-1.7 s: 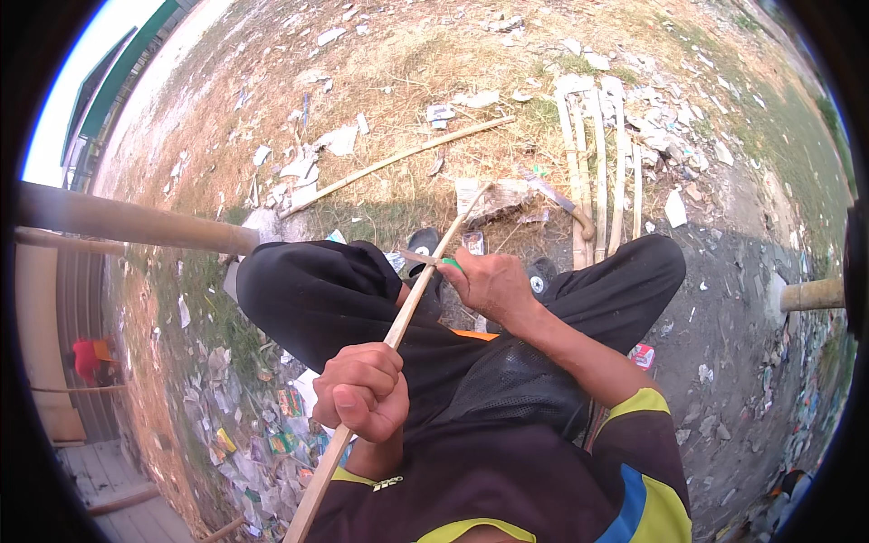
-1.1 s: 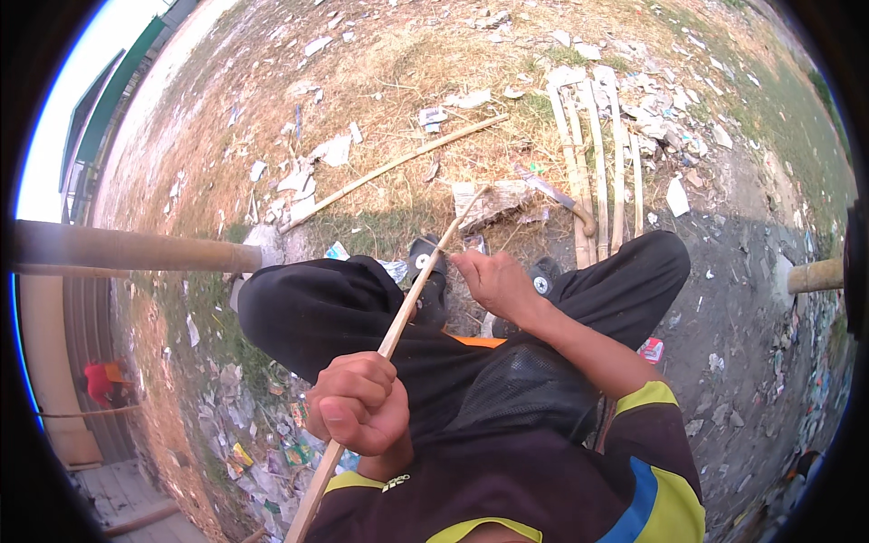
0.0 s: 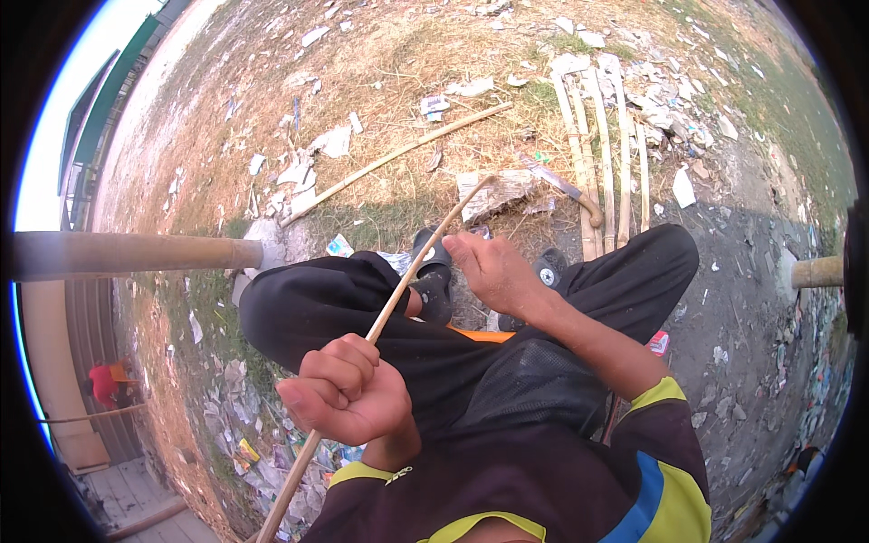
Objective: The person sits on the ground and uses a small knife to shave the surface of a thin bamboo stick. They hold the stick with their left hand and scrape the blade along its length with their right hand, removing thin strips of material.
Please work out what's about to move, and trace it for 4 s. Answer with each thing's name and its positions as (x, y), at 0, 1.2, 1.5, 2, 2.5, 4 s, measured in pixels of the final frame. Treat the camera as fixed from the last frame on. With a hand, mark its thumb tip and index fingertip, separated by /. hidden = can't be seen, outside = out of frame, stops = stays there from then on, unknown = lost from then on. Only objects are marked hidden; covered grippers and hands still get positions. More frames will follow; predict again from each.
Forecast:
thin bamboo stick: (380, 323) (391, 326) (402, 324) (397, 321) (387, 321) (402, 318)
small green-handled knife: (445, 240) (510, 201) (462, 221) (497, 186) (416, 291) (446, 271)
left hand: (278, 391)/(334, 404) (276, 383)/(339, 394) (292, 396)/(353, 404) (282, 399)/(349, 403) (307, 394)/(353, 407) (315, 393)/(360, 411)
right hand: (456, 237)/(467, 255) (512, 210)/(525, 225) (465, 223)/(475, 242) (501, 192)/(510, 217) (421, 308)/(455, 317) (455, 268)/(475, 283)

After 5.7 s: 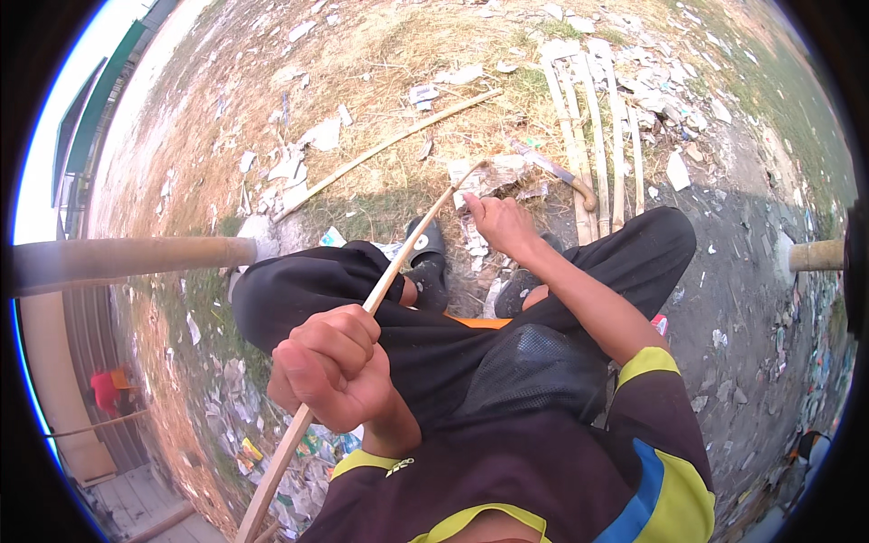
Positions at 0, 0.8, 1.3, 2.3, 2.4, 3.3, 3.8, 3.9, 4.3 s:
small green-handled knife: (464, 194) (472, 197) (410, 280) (447, 243) (431, 275) (414, 269) (436, 238) (413, 271) (424, 253)
right hand: (473, 198)/(491, 218) (486, 201)/(501, 219) (424, 274)/(449, 291) (450, 257)/(471, 273) (442, 270)/(461, 286) (425, 265)/(456, 277) (433, 261)/(450, 268) (427, 272)/(446, 281) (423, 252)/(451, 263)

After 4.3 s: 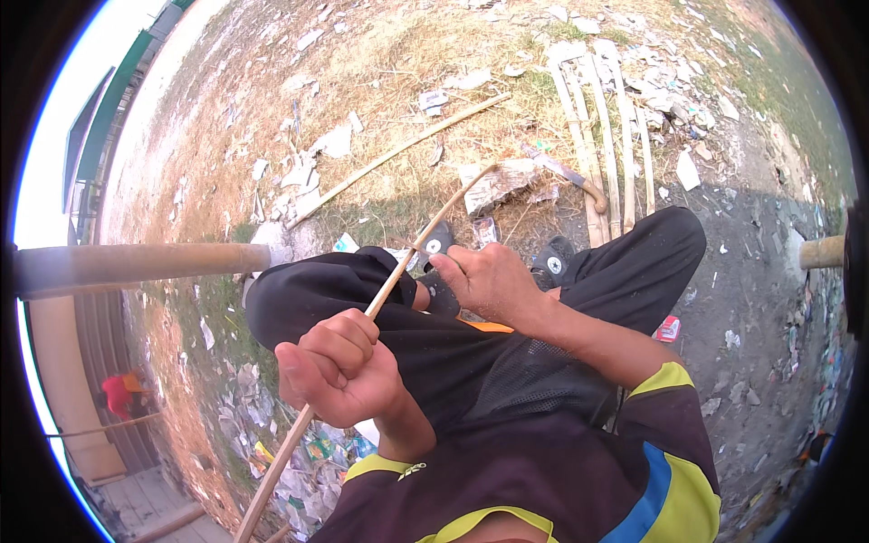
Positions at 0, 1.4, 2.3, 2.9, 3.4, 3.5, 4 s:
thin bamboo stick: (376, 304) (380, 299) (370, 308) (339, 323) (346, 326) (337, 311) (343, 307)
small green-handled knife: (434, 257) (449, 216) (471, 200) (463, 213) (563, 189) (499, 185) (421, 275)
left hand: (270, 358)/(329, 384) (259, 351)/(319, 380) (255, 342)/(310, 374) (207, 364)/(278, 390) (215, 379)/(285, 401) (199, 362)/(271, 386) (212, 361)/(287, 377)
right hand: (434, 256)/(462, 266) (459, 210)/(478, 225) (465, 211)/(488, 217) (464, 210)/(473, 224) (541, 174)/(558, 187) (500, 186)/(514, 196) (420, 295)/(435, 287)

